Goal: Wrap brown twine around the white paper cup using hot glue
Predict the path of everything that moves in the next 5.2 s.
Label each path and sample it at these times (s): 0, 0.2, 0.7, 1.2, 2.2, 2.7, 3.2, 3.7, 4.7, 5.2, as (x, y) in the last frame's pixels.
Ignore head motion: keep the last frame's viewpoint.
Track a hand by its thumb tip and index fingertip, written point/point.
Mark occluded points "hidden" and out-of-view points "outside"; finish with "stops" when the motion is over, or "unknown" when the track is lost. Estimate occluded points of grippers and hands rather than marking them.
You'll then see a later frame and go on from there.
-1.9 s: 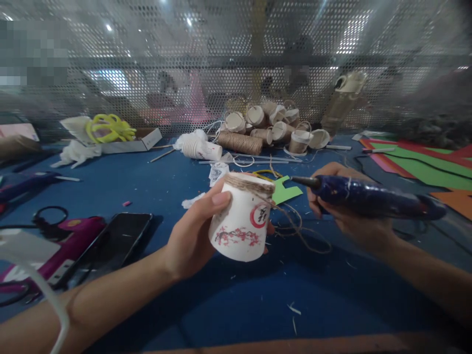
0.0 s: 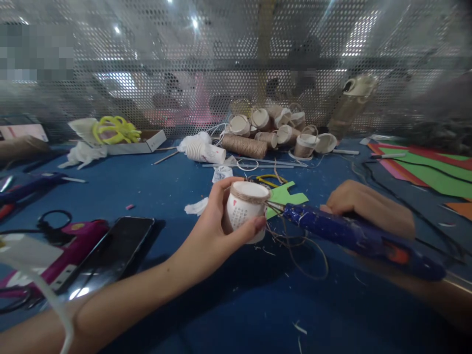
white paper cup: (246, 210) (246, 209) (246, 210) (246, 211) (249, 215) (247, 216) (247, 217) (251, 220) (247, 216) (247, 219)
blue hot glue gun: (354, 237) (349, 237) (351, 231) (353, 229) (357, 240) (359, 235) (363, 238) (361, 247) (356, 233) (360, 240)
left hand: (265, 215)/(246, 184) (265, 218)/(246, 182) (264, 217)/(246, 182) (266, 217)/(248, 182) (266, 220)/(250, 186) (267, 219)/(251, 185) (269, 223)/(253, 186) (273, 226)/(255, 189) (268, 221)/(252, 186) (271, 222)/(257, 192)
right hand: (321, 211)/(337, 228) (316, 212)/(332, 230) (320, 217)/(336, 227) (324, 215)/(337, 228) (323, 214)/(338, 231) (328, 222)/(341, 232) (331, 212)/(339, 230) (325, 218)/(343, 237) (322, 221)/(341, 231) (324, 217)/(339, 233)

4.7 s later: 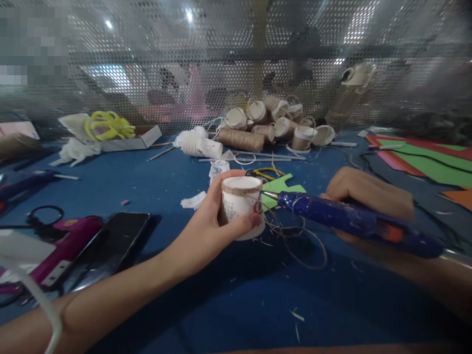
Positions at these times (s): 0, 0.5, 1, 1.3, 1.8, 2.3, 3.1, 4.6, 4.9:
white paper cup: (242, 207) (242, 210) (243, 211) (241, 210) (243, 211) (238, 205) (242, 208) (249, 223) (253, 226)
blue hot glue gun: (353, 219) (356, 226) (356, 228) (356, 222) (355, 222) (310, 174) (285, 184) stops
brown twine strand: (287, 232) (287, 232) (287, 232) (287, 232) (287, 232) (287, 232) (287, 232) (282, 209) (283, 211)
left hand: (263, 211)/(247, 178) (267, 212)/(252, 183) (267, 215)/(254, 186) (266, 214)/(252, 181) (265, 214)/(253, 183) (257, 207)/(242, 175) (264, 212)/(246, 177) (271, 219)/(250, 200) (274, 223)/(252, 200)
right hand: (319, 210)/(338, 219) (321, 206)/(335, 221) (319, 206)/(338, 223) (321, 215)/(339, 221) (321, 209)/(337, 221) (295, 192)/(303, 196) (287, 214)/(283, 218) (288, 213)/(293, 225) (288, 215)/(295, 226)

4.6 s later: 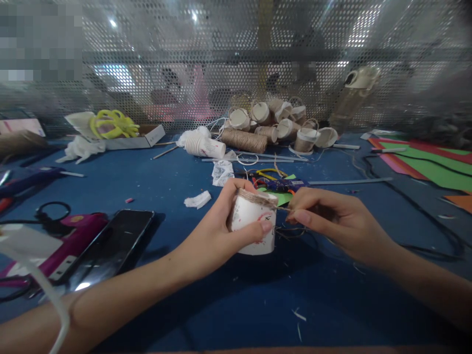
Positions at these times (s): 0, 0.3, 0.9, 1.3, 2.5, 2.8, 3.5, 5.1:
white paper cup: (254, 222) (257, 226) (261, 233) (263, 238) (262, 228) (254, 216) (256, 222) (253, 215)
blue hot glue gun: (285, 185) (285, 185) (285, 185) (285, 185) (285, 185) (285, 185) (290, 186) (356, 187)
brown twine strand: (286, 209) (287, 211) (291, 214) (291, 219) (290, 216) (285, 224) (297, 232) (297, 232)
left hand: (276, 219)/(255, 199) (279, 222)/(256, 200) (282, 234)/(259, 207) (285, 244)/(263, 213) (277, 220)/(264, 198) (263, 203)/(256, 183) (272, 209)/(259, 186) (254, 208)/(258, 173)
right hand: (293, 214)/(297, 225) (292, 216)/(299, 227) (290, 217)/(297, 228) (290, 222)/(297, 233) (291, 221)/(290, 226) (286, 244)/(286, 243) (294, 197)/(318, 202) (313, 193)/(325, 204)

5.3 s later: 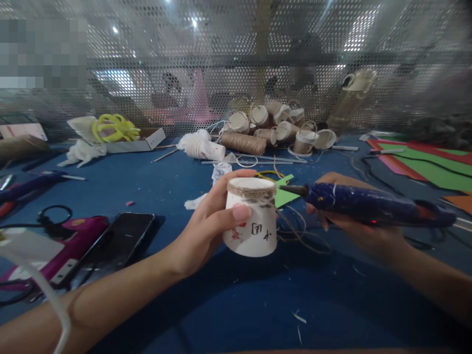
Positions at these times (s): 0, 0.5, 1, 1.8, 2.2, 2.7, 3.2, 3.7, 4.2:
white paper cup: (251, 217) (247, 211) (246, 206) (245, 203) (245, 205) (245, 204) (247, 208) (248, 210) (244, 208)
blue hot glue gun: (367, 205) (370, 217) (364, 218) (359, 220) (359, 216) (362, 226) (360, 232) (359, 234) (360, 220)
left hand: (253, 207)/(255, 175) (252, 211)/(250, 174) (259, 205)/(246, 173) (263, 207)/(245, 173) (260, 208)/(244, 173) (269, 215)/(248, 175) (269, 217)/(251, 178) (265, 218)/(251, 182) (263, 217)/(248, 177)
right hand: (318, 210)/(324, 213) (321, 211)/(342, 222) (319, 207)/(340, 221) (319, 209)/(341, 223) (319, 206)/(341, 221) (323, 210)/(342, 228) (319, 215)/(336, 232) (323, 219)/(336, 232) (322, 207)/(345, 224)

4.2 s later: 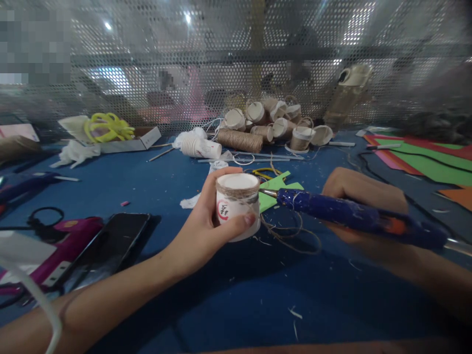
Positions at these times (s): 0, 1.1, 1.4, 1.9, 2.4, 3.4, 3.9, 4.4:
white paper cup: (238, 206) (244, 208) (240, 203) (243, 204) (239, 203) (247, 207) (249, 214) (255, 226)
blue hot glue gun: (354, 215) (353, 232) (353, 216) (344, 226) (320, 173) (287, 186) stops
brown twine strand: (282, 232) (282, 232) (282, 232) (282, 232) (282, 232) (277, 222) (281, 211) (282, 213)
left hand: (257, 214)/(242, 174) (263, 215)/(247, 179) (259, 208)/(242, 173) (263, 211)/(244, 175) (257, 209)/(239, 171) (265, 220)/(251, 190) (262, 225)/(249, 198) (271, 232)/(255, 202)
right hand: (317, 203)/(339, 220) (320, 215)/(333, 230) (319, 204)/(337, 220) (312, 216)/(327, 227) (293, 191)/(308, 204) (287, 245)/(276, 246) (286, 215)/(287, 227) (286, 215)/(293, 231)

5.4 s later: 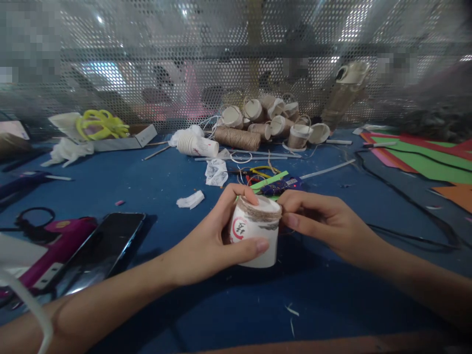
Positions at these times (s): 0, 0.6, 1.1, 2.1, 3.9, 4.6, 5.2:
white paper cup: (256, 231) (255, 234) (255, 233) (253, 229) (243, 213) (240, 210) (241, 205)
blue hot glue gun: (285, 185) (285, 185) (285, 185) (285, 185) hidden (362, 208) (364, 217)
left hand: (273, 243)/(256, 210) (276, 241)/(258, 211) (271, 225)/(264, 195) (275, 243)/(264, 197) (253, 209)/(255, 178) (243, 201)/(247, 176) (249, 205)/(243, 171)
right hand: (281, 219)/(290, 232) (278, 219)/(285, 231) (278, 225)/(273, 210) (307, 184)/(309, 193) unknown

